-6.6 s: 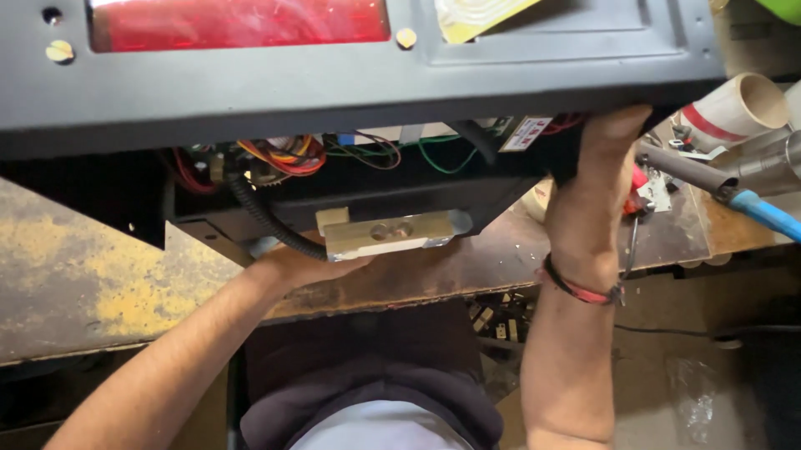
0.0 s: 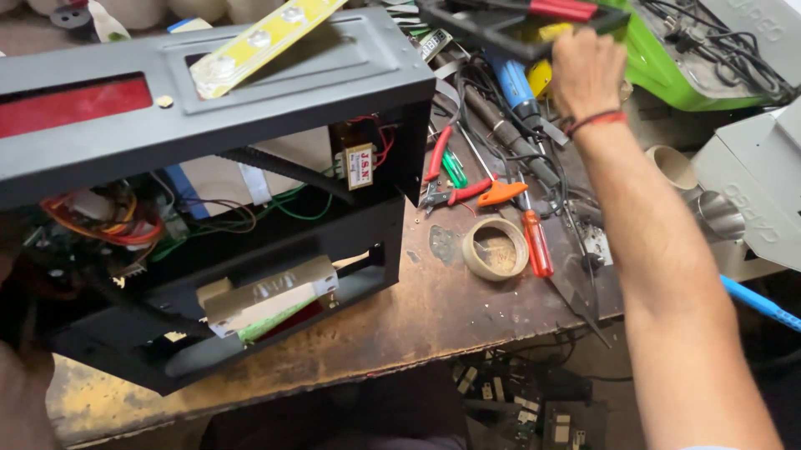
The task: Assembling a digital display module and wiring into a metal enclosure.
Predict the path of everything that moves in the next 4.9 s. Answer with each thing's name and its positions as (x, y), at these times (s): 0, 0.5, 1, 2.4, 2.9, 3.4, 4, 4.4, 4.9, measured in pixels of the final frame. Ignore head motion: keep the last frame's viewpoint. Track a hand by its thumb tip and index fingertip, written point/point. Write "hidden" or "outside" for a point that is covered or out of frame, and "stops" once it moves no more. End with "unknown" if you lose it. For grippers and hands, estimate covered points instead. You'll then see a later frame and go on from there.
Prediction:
black metal scale enclosure: hidden hidden (245, 178) (226, 193) (247, 192) (236, 199) (233, 199) (222, 208) (208, 205)
long steel pincers: hidden hidden hidden (424, 430) hidden hidden (439, 324) (393, 305) (430, 292)
right hand: (569, 46)/(570, 49) (440, 96)/(449, 86) (447, 98)/(449, 84) (428, 425)/outside unknown

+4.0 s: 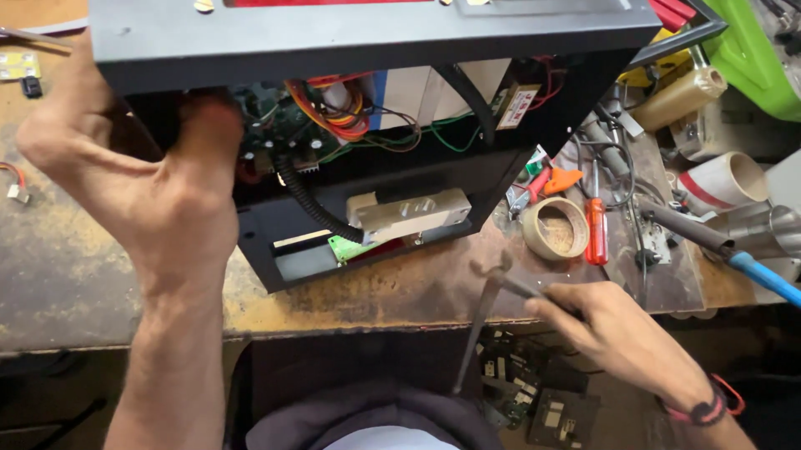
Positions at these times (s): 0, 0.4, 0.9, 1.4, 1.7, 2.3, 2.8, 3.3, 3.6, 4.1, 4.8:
long steel pincers: (501, 294) (474, 266) (516, 260) (516, 260) (516, 260) (497, 250) (496, 254) (507, 270) (518, 296) (487, 247) (483, 234)
left hand: (201, 103)/(198, 58) (203, 95)/(185, 38) (214, 122)/(179, 54) (217, 124)/(191, 56) (221, 126)/(200, 66) (220, 123)/(196, 78) (212, 132)/(196, 146) (208, 111)/(178, 51) (201, 109)/(159, 22) (184, 103)/(170, 37) (177, 110)/(173, 47)
right hand: (526, 312)/(535, 307) (465, 266)/(485, 230) (392, 254)/(422, 223) (395, 249)/(428, 217) (398, 248)/(430, 219) (494, 270)/(507, 252) (501, 301)/(502, 275) (526, 306)/(540, 293) (561, 344)/(525, 316) (566, 287)/(515, 244) (570, 264)/(549, 240)

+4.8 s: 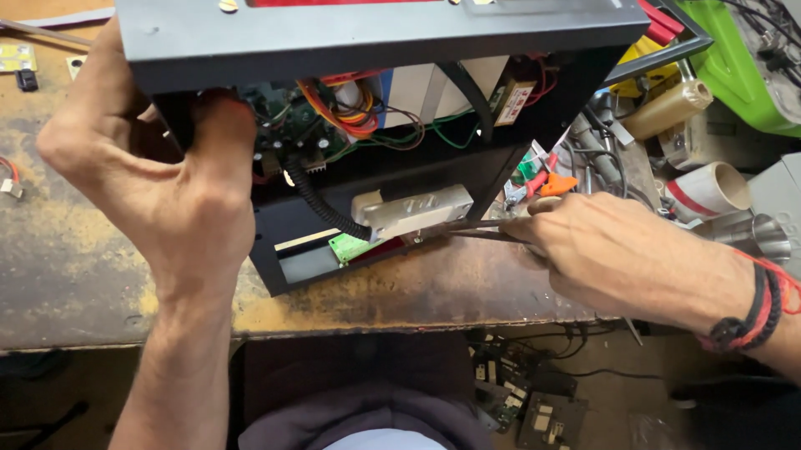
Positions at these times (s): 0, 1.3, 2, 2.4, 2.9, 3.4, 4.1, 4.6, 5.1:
black metal scale enclosure: (379, 122) (392, 126) (398, 127) (396, 128) (361, 115) (382, 128) (385, 117) (385, 122) (376, 129)
long steel pincers: (482, 230) (478, 234) (473, 227) (470, 227) (556, 244) (610, 197) (582, 201) stops
left hand: (213, 98)/(217, 40) (232, 111)/(219, 44) (241, 112)/(227, 50) (233, 118)/(238, 70) (194, 88)/(204, 77) (183, 105)/(130, 96) (203, 74)/(178, 73) (194, 103)/(170, 93) (397, 236)/(389, 215)
right hand: (562, 258)/(543, 236) (547, 252)/(533, 227) (549, 230)/(527, 205) (548, 227)/(530, 209) (612, 273)/(610, 273) (619, 226)/(635, 237) (466, 256)/(485, 236) (532, 135)/(528, 144) (533, 153)/(539, 138)

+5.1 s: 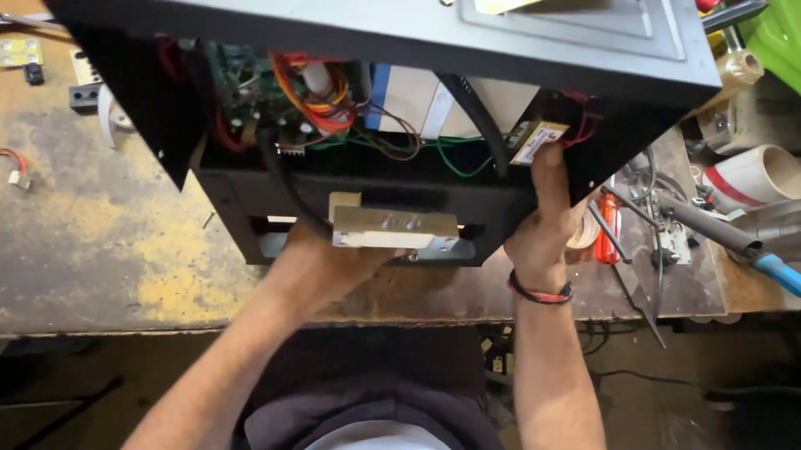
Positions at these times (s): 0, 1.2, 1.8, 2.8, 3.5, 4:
green display circuit board: hidden hidden (402, 253) (400, 243) (403, 248) (378, 237)
left hand: (400, 243)/(392, 218) (396, 258)/(387, 224) (398, 243)/(389, 215) (409, 257)/(397, 238) (402, 259)/(401, 229) (396, 270)/(395, 234)
right hand: (556, 152)/(565, 134) (545, 164)/(532, 145) (549, 147)/(554, 121) (543, 131)/(550, 105) (540, 132)/(539, 124) (536, 117)/(528, 111)

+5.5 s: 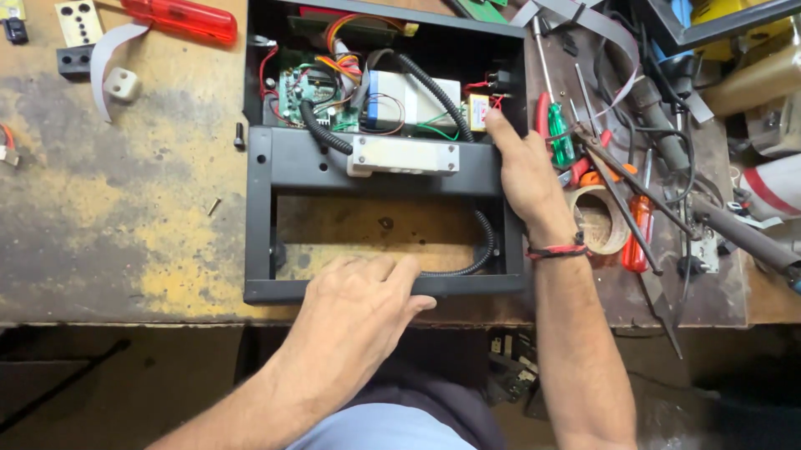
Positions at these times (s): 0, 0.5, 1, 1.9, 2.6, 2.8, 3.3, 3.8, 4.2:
black metal scale enclosure: (386, 153) (390, 164) (392, 170) (400, 164) (409, 174) (399, 166) (401, 160) (399, 150) (409, 165)
left hand: (429, 306)/(400, 287) (413, 318)/(412, 289) (404, 322)/(405, 289) (376, 320)/(379, 276) (363, 333)/(370, 297) (363, 326)/(391, 283) (352, 311)/(380, 288) (398, 304)/(387, 283) (426, 294)/(432, 250)
right hand: (496, 112)/(483, 120) (440, 295)/(448, 290) (444, 317)/(448, 292) (429, 319)/(421, 283) (421, 328)/(424, 291) (438, 302)/(456, 254) (511, 155)/(498, 159) (547, 204)/(560, 184) (526, 222)/(546, 204)

